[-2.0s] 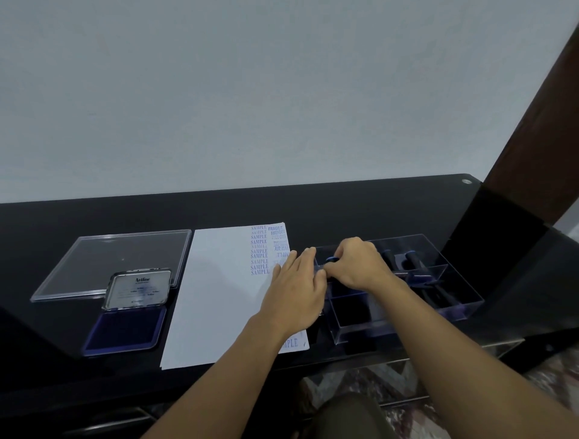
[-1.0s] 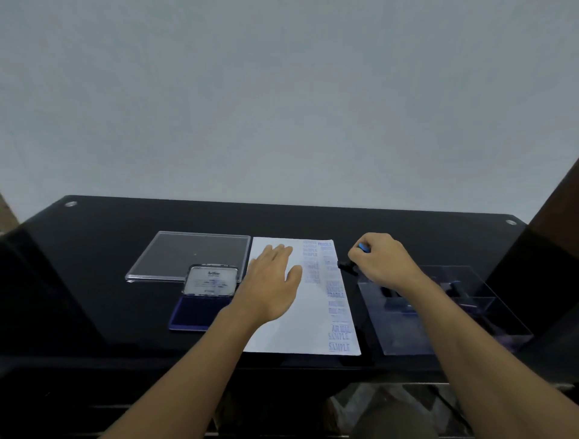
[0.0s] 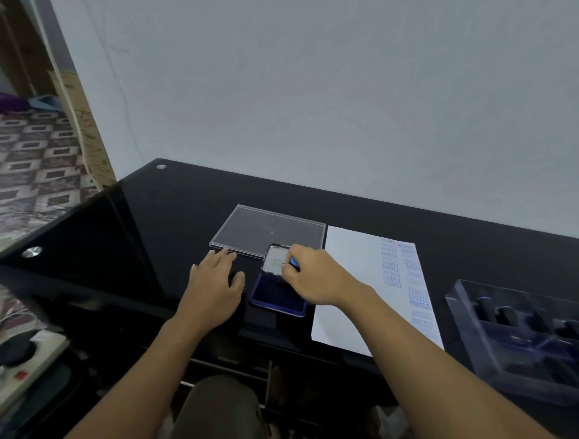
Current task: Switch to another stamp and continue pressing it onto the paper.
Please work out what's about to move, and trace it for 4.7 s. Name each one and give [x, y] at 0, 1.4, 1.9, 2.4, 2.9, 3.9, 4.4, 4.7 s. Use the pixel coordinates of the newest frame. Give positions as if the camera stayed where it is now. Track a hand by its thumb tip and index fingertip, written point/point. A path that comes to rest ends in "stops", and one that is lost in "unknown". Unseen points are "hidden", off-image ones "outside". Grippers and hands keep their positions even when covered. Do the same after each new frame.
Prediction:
black rubber stamp with blue top: [293, 268] hidden hidden hidden [325, 264] [403, 278] [398, 278] [393, 282]
left hand: [239, 272]/[236, 254] [241, 279]/[235, 258] [241, 280]/[236, 259] [241, 278]/[235, 260] [279, 254]/[276, 235] [368, 281]/[366, 264] [369, 283]/[367, 268] [368, 285]/[365, 269]
right hand: [287, 264]/[292, 271] [269, 271]/[277, 274] [268, 273]/[276, 275] [272, 272]/[279, 275] [320, 255]/[324, 262] [399, 266]/[404, 277] [393, 267]/[398, 275] [392, 271]/[398, 279]

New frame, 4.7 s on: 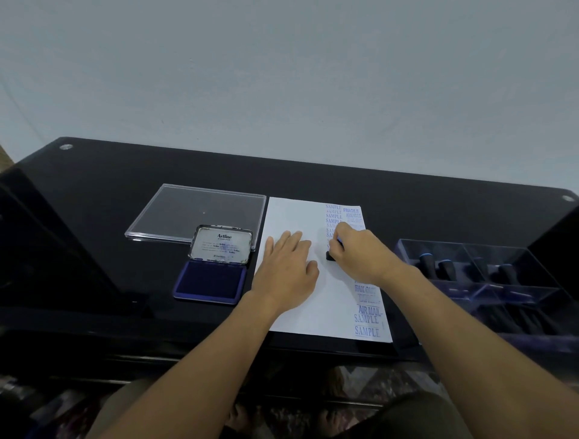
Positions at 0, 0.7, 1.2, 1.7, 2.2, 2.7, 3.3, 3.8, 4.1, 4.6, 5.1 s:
black rubber stamp with blue top: [336, 251] [334, 251] [334, 250] [356, 219] [356, 222] [356, 223] [258, 235] [207, 248] [201, 255] [190, 264] hidden
left hand: [309, 258]/[308, 241] [309, 258]/[308, 239] [310, 258]/[308, 238] [310, 257]/[307, 237] [310, 258]/[308, 237] [310, 252]/[304, 242] [200, 221]/[196, 205] [156, 247]/[151, 228] [159, 264]/[150, 242] [159, 268]/[151, 245] [158, 268]/[150, 247]
right hand: [334, 239]/[341, 247] [333, 240]/[341, 246] [332, 241]/[340, 247] [351, 206]/[357, 217] [352, 210]/[356, 220] [352, 212]/[357, 220] [254, 224]/[261, 231] [193, 235]/[213, 246] [191, 247]/[198, 254] [178, 260]/[186, 261] [180, 261]/[189, 260]

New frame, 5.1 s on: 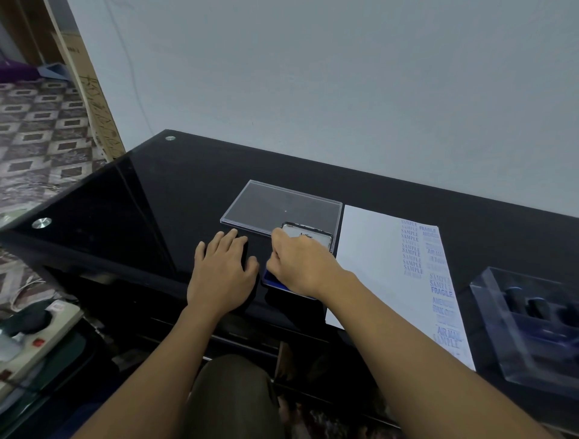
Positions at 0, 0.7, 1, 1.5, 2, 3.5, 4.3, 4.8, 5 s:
black rubber stamp with blue top: hidden hidden hidden hidden hidden [422, 239] [430, 268] [423, 270] [420, 270]
left hand: [250, 255]/[242, 235] [250, 254]/[243, 233] [250, 255]/[243, 235] [250, 254]/[243, 234] [250, 255]/[242, 234] [373, 229]/[368, 207] [389, 264]/[388, 248] [384, 268]/[383, 253] [384, 268]/[384, 254]
right hand: [273, 251]/[281, 253] [273, 252]/[280, 252] [274, 252]/[282, 252] [273, 251]/[281, 251] [274, 251]/[282, 252] [417, 223]/[422, 237] [423, 254]/[434, 266] [417, 259]/[426, 268] [417, 259]/[424, 268]

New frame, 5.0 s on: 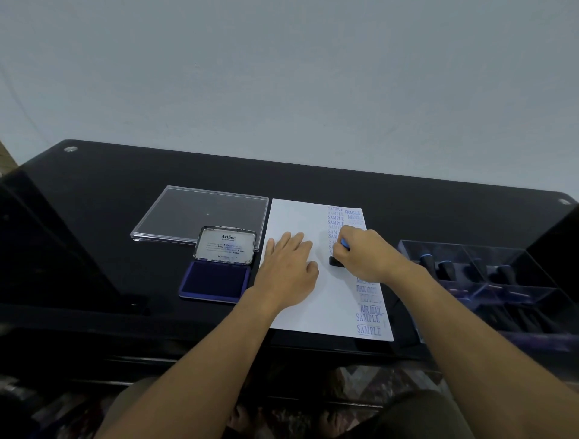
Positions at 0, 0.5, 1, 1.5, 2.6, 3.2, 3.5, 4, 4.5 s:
black rubber stamp with blue top: [341, 253] [336, 257] [335, 259] [335, 259] [372, 220] [374, 223] [374, 222] [343, 222] [225, 244]
left hand: [308, 258]/[310, 243] [309, 259]/[309, 241] [310, 259]/[309, 240] [310, 258]/[309, 239] [307, 244]/[306, 221] [304, 246]/[304, 225] [305, 246]/[304, 225] [269, 231]/[269, 212] [161, 252]/[159, 231]
right hand: [338, 243]/[345, 251] [336, 245]/[344, 252] [339, 247]/[346, 253] [339, 246]/[345, 253] [372, 205]/[374, 211] [375, 208]/[376, 216] [374, 208]/[376, 216] [344, 211]/[341, 218] [215, 229]/[232, 240]

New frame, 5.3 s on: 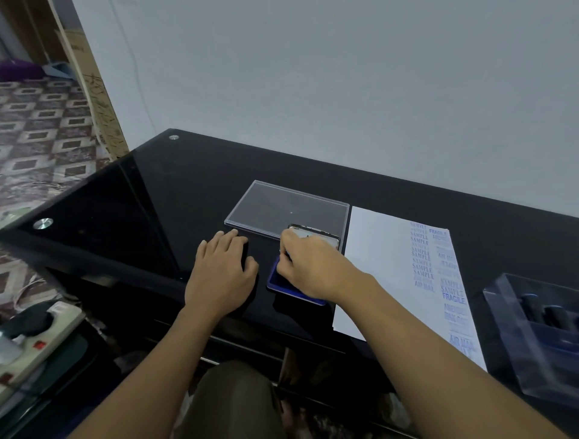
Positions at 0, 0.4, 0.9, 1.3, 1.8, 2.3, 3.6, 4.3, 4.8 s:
black rubber stamp with blue top: [288, 259] hidden hidden hidden hidden hidden hidden [371, 237] [459, 269]
left hand: [249, 256]/[244, 237] [249, 257]/[244, 238] [249, 258]/[245, 242] [249, 258]/[245, 242] [249, 258]/[245, 240] [248, 259]/[245, 242] [249, 258]/[244, 240] [291, 236]/[291, 215] [386, 250]/[386, 227]
right hand: [279, 254]/[288, 256] [280, 254]/[289, 255] [281, 253]/[287, 255] [281, 255]/[288, 256] [277, 253]/[283, 251] [278, 251]/[284, 250] [281, 255]/[288, 255] [366, 231]/[366, 238] [459, 262]/[474, 273]

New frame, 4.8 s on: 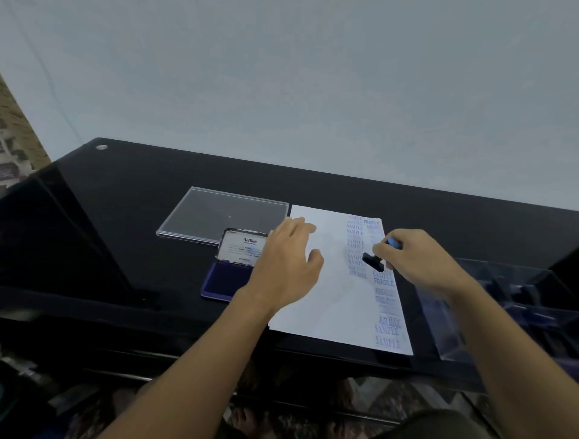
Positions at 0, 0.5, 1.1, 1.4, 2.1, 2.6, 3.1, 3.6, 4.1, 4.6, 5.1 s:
black rubber stamp with blue top: [382, 254] [372, 266] [363, 269] [363, 269] [360, 272] [360, 272] [360, 273] [360, 272] [360, 272] [377, 250] [392, 223]
left hand: [314, 245]/[314, 222] [333, 267]/[333, 243] [331, 272]/[333, 252] stops
right hand: [381, 248]/[395, 256] [369, 258]/[377, 267] [358, 262]/[367, 268] [355, 263]/[363, 267] [359, 265]/[366, 270] [358, 265]/[365, 270] [358, 265]/[365, 270] [358, 266]/[366, 271] [358, 266]/[366, 271] [376, 240]/[381, 248] [392, 215]/[389, 223]

